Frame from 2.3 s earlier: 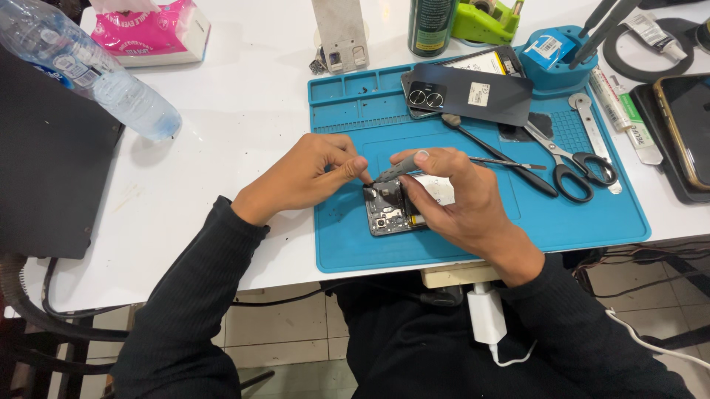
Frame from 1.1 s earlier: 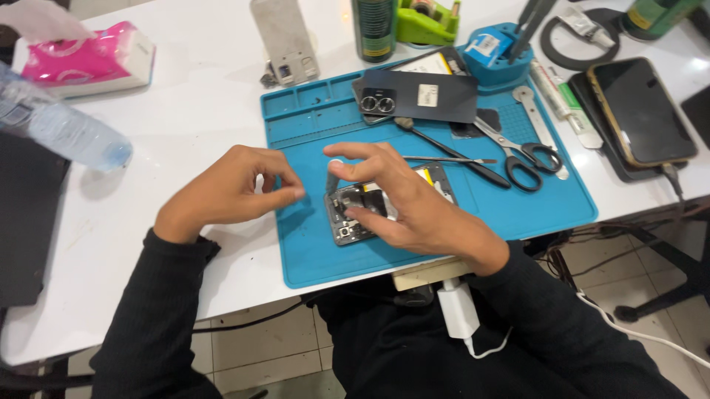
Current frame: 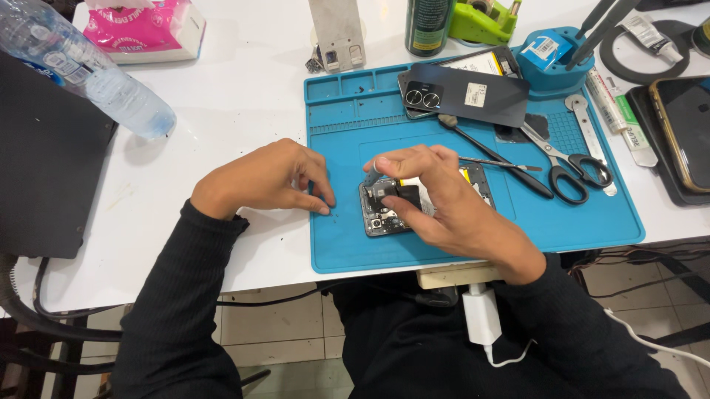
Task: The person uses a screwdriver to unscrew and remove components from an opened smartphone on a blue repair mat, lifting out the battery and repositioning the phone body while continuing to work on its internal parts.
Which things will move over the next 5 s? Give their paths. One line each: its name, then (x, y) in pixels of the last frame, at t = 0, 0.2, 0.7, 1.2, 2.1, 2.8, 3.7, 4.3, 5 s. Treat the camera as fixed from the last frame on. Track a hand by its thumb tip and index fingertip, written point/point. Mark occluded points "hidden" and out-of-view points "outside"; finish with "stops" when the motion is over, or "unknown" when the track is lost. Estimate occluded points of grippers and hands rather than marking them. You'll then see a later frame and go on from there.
gray precision screwdriver: (373, 177) (375, 185) (418, 165) (426, 170) (430, 170) (427, 181) (416, 198) (429, 198) (432, 187)
left hand: (325, 216)/(331, 207) (325, 218)/(331, 210) (347, 194)/(341, 190) (367, 165)/(365, 180) (371, 168)/(369, 184) (381, 218)/(392, 204) (395, 229)/(403, 213) (341, 233)/(355, 215) (357, 211)/(351, 205)
right hand: (385, 205)/(380, 169) (383, 204)/(386, 185) (420, 177)/(453, 151) (430, 182)/(473, 168) (434, 182)/(475, 171) (427, 189)/(454, 164) (422, 207)/(421, 186) (431, 212)/(435, 184) (430, 210)/(438, 170)

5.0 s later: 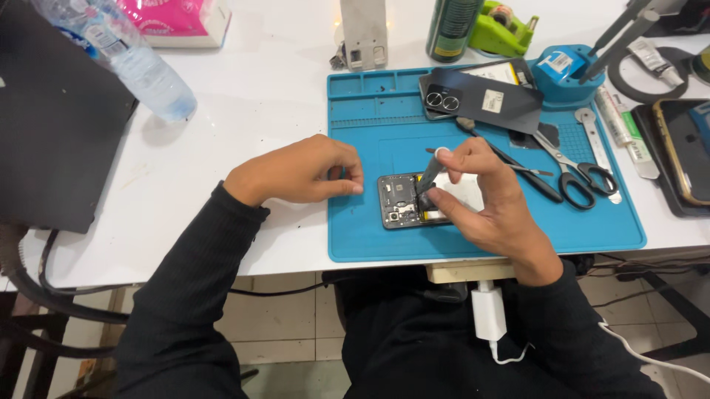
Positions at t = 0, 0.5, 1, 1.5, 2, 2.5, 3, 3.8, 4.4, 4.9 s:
gray precision screwdriver: (430, 174) (429, 179) (478, 153) (482, 154) (481, 153) (430, 165) (432, 171) (415, 175) stops
left hand: (359, 195)/(353, 190) (406, 132)/(408, 137) (411, 130)/(413, 143) (415, 134)/(414, 150) (415, 161)/(414, 166) (378, 194)/(392, 182) (378, 210)/(397, 198) (364, 191)/(377, 186) (358, 207)/(368, 202) (368, 199)/(370, 195)
right hand: (427, 196)/(437, 157) (427, 193)/(437, 164) (472, 166)/(531, 157) (475, 164)/(533, 159) (475, 165)/(534, 151) (429, 180)/(457, 154) (430, 186)/(454, 154) (415, 196)/(418, 168) (422, 200)/(426, 170) (423, 198)/(426, 167)

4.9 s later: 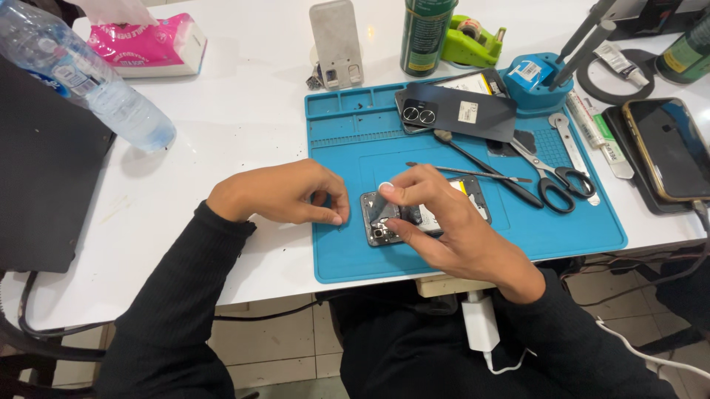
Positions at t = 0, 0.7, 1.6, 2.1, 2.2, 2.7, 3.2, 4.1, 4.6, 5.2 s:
gray precision screwdriver: (380, 203) (387, 205) (440, 185) (451, 185) (448, 184) (446, 184) (433, 188) (407, 203) (399, 204) (415, 191)
left hand: (337, 227)/(339, 222) (346, 220)/(342, 214) (376, 164)/(373, 185) (380, 169)/(377, 188) (380, 169)/(377, 188) (383, 179)/(376, 192) (383, 202)/(379, 202) (389, 212)/(385, 222) (331, 234)/(343, 222) (364, 197)/(358, 194)
right hand: (387, 226)/(385, 196) (391, 222)/(399, 196) (438, 198)/(495, 181) (444, 198)/(506, 181) (441, 198)/(501, 176) (441, 196)/(498, 179) (432, 201)/(473, 176) (414, 214)/(425, 188) (399, 231)/(402, 189) (411, 213)/(416, 184)

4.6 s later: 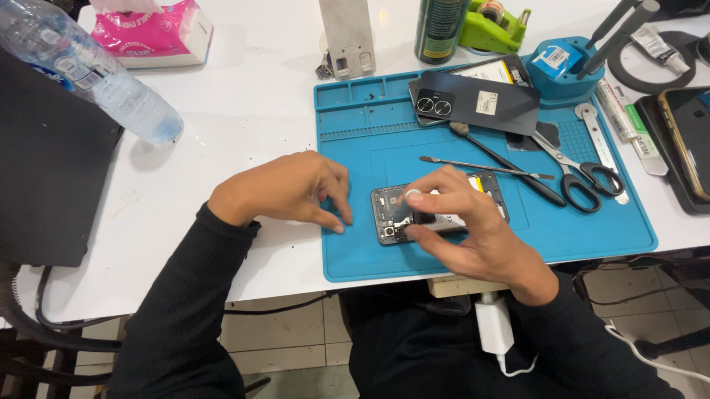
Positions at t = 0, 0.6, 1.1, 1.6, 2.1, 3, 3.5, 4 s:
gray precision screwdriver: (405, 209) (422, 195) (573, 137) (563, 149) (561, 152) (567, 160) (586, 162) (587, 159)
left hand: (334, 237)/(347, 224) (369, 198)/(363, 195) (403, 169)/(402, 173) (461, 149)/(454, 168) (466, 154)/(463, 170) (471, 162)/(466, 178) (484, 174)/(484, 177) (524, 225)/(535, 184)
right hand: (405, 237)/(407, 195) (418, 217)/(422, 190) (556, 151)/(640, 110) (545, 162)/(632, 142) (545, 164)/(629, 146) (550, 173)/(635, 156) (566, 179)/(658, 162) (575, 175)/(630, 142)

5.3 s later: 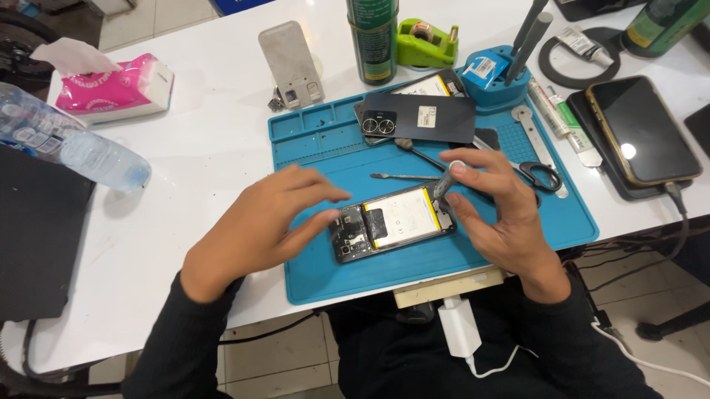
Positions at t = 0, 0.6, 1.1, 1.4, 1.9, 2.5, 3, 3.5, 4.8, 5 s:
gray precision screwdriver: (447, 181) (486, 172) (491, 177) (486, 173) (507, 173) (536, 176) (536, 176) (537, 178) (564, 172) (552, 175)
left hand: (334, 215)/(340, 197) (336, 252)/(334, 245) (371, 221)/(363, 218) (435, 148)/(427, 160) (437, 149)/(434, 167) (454, 156)/(450, 177) (456, 159)/(449, 179) (456, 158)/(450, 178) (490, 198)/(496, 184) (500, 220)/(505, 198)
right hand: (449, 201)/(457, 173) (487, 191)/(502, 155) (489, 196)/(505, 164) (476, 193)/(498, 161) (498, 182)/(553, 159) (532, 182)/(605, 175) (533, 187)/(602, 178) (534, 188)/(602, 180) (560, 179)/(618, 167) (547, 182)/(588, 159)

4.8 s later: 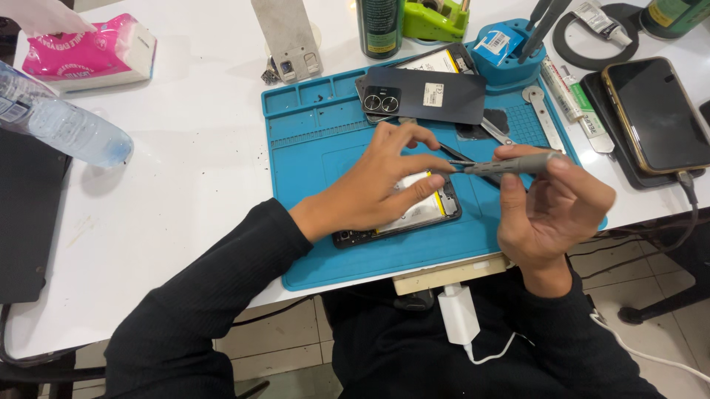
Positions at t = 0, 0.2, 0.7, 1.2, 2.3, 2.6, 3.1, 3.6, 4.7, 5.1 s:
gray precision screwdriver: (508, 166) (497, 169) (482, 171) (480, 174) (492, 174) (497, 172) (495, 166) (500, 167) (510, 178) (523, 177)
dark phone back cover with camera rings: (424, 94) (424, 94) (424, 94) (424, 94) (428, 102) (444, 141) (468, 170) stops
opened black phone with white battery: (423, 64) (423, 64) (423, 64) (423, 64) (423, 64) (423, 64) (433, 87) (411, 94) (339, 112) (357, 116)
left hand: (440, 189)/(448, 175) (447, 212)/(456, 189) (445, 210)/(452, 195) (437, 183)/(448, 169) (402, 130)/(387, 71) (410, 158)/(398, 78) (407, 126)/(385, 57) (379, 143)/(372, 70) (330, 145)/(305, 86) (353, 148)/(337, 84)
right hand: (506, 173)/(556, 163) (494, 175)/(528, 154) (484, 178)/(506, 152) (465, 189)/(495, 150) (483, 184)/(513, 156) (480, 185)/(520, 155) (483, 185)/(514, 152) (480, 184)/(520, 149) (493, 188)/(531, 160) (510, 190)/(545, 163)

